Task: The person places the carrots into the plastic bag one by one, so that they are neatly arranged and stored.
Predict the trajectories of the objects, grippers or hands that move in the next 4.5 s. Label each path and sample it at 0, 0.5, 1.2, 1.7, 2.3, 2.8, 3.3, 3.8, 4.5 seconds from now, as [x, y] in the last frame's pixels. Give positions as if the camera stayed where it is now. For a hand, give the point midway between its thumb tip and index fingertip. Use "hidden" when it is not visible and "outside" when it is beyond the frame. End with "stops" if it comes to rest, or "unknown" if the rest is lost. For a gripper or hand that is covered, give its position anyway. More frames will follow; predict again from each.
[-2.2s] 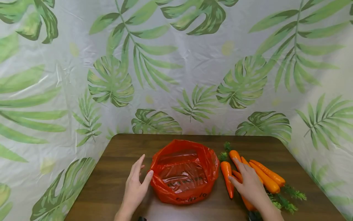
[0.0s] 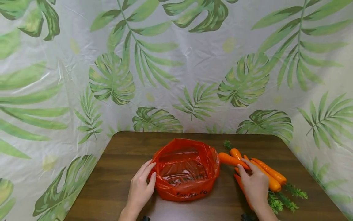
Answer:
orange carrot with green top: [232, 161] [237, 157] [237, 147] [225, 144] [209, 145] [195, 148] [185, 147] [181, 155] [184, 159]
right hand: [241, 161] [248, 158] [248, 149] [237, 145] [220, 144] [204, 144] [195, 142] [190, 149] [191, 156]

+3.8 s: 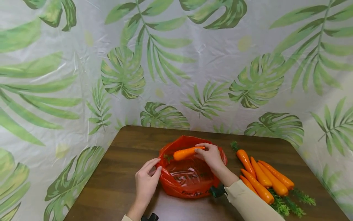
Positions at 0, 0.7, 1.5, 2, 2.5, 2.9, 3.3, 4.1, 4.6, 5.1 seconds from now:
right hand: [197, 147] [197, 154] [194, 156] [194, 152] [209, 146] [221, 144] [232, 144] [242, 151] [243, 156] [242, 158]

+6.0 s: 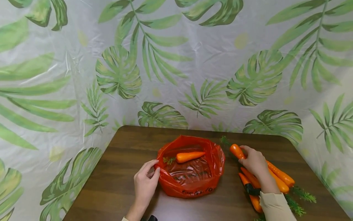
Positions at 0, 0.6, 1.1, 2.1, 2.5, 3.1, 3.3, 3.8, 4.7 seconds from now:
orange carrot with green top: [239, 153] [237, 150] [235, 149] [228, 149] [225, 149] [216, 150] [210, 149] [197, 152] [187, 159]
right hand: [241, 153] [239, 149] [237, 147] [229, 147] [227, 148] [217, 149] [212, 149] [201, 150] [189, 157]

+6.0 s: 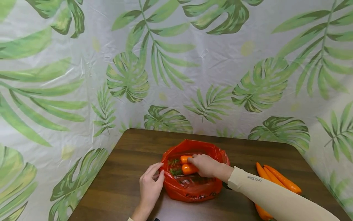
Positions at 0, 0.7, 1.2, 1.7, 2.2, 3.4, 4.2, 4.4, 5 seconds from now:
orange carrot with green top: [263, 211] [263, 211] [263, 211] [263, 211] [263, 211] [263, 211] [263, 211] [263, 211] [247, 206]
right hand: [195, 166] [197, 160] [198, 163] [200, 160] [208, 159] [235, 169] [249, 189] [250, 192] [247, 198]

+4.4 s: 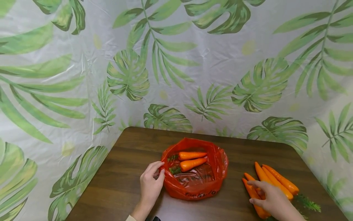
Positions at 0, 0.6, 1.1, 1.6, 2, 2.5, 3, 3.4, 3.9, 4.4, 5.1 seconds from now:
orange carrot with green top: [255, 197] [250, 201] [247, 199] [244, 194] [245, 189] [247, 181] [244, 172] [243, 163] [227, 162] [220, 160] [214, 161]
right hand: [249, 191] [246, 197] [242, 196] [245, 195] [246, 188] [248, 178] [252, 168] [254, 159] [238, 157] [229, 158] [222, 157]

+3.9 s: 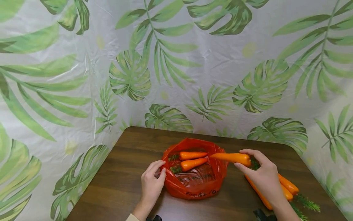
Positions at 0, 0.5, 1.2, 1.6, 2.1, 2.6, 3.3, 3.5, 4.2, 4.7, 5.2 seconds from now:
orange carrot with green top: [232, 158] [224, 159] [219, 159] [218, 158] [215, 158] [211, 157] [202, 158] [201, 159] [193, 169] [190, 173] [187, 170]
right hand: [239, 156] [230, 157] [223, 156] [221, 156] [216, 155] [209, 157] [200, 160] [197, 161] [192, 170] [189, 173] [187, 170]

